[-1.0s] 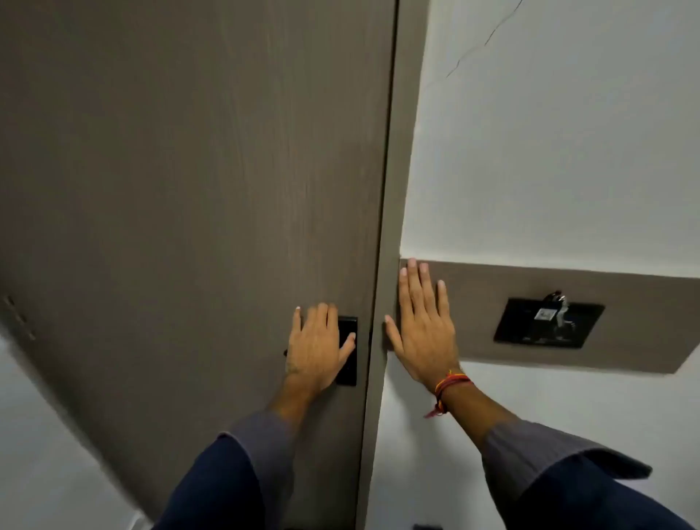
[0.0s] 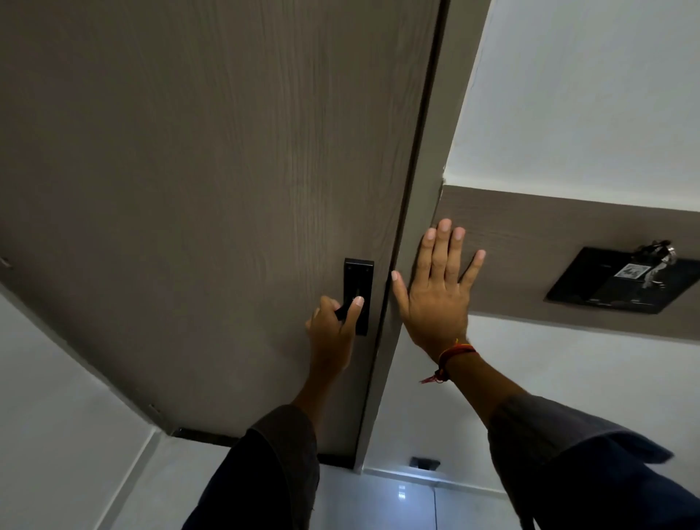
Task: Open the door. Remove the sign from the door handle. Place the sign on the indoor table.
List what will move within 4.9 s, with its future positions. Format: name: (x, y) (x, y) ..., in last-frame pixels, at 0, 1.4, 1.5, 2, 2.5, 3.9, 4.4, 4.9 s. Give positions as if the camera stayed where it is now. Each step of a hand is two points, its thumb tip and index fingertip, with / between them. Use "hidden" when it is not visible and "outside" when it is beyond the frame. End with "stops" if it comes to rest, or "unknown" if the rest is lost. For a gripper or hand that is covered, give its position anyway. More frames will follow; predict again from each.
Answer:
brown wooden door with black handle: (230, 213) (251, 304) (247, 310) (229, 362) (204, 354) hidden hidden hidden
white do-not-disturb sign: hidden (371, 381) (371, 381) (371, 381) (300, 420) outside outside outside
left hand: (357, 301)/(344, 319) (333, 418)/(290, 416) (327, 434)/(279, 426) (299, 485)/(236, 451) (285, 496)/(220, 459) outside outside outside
right hand: (397, 267)/(439, 230) (412, 289)/(438, 234) (410, 290)/(436, 234) (369, 317)/(374, 263) (255, 358)/(260, 361) outside outside outside

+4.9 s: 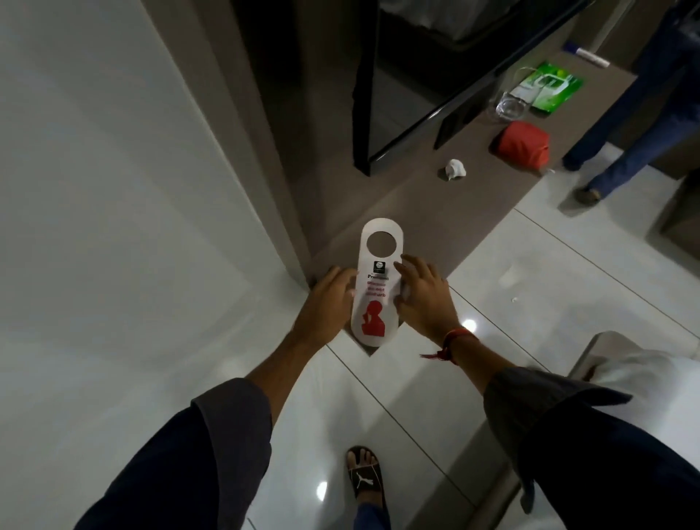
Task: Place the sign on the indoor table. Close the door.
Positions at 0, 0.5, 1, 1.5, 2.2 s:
white do-not-disturb sign: (377, 283) (313, 416) hidden hidden hidden
left hand: (355, 290)/(355, 275) outside unknown
right hand: (391, 301)/(395, 267) outside unknown

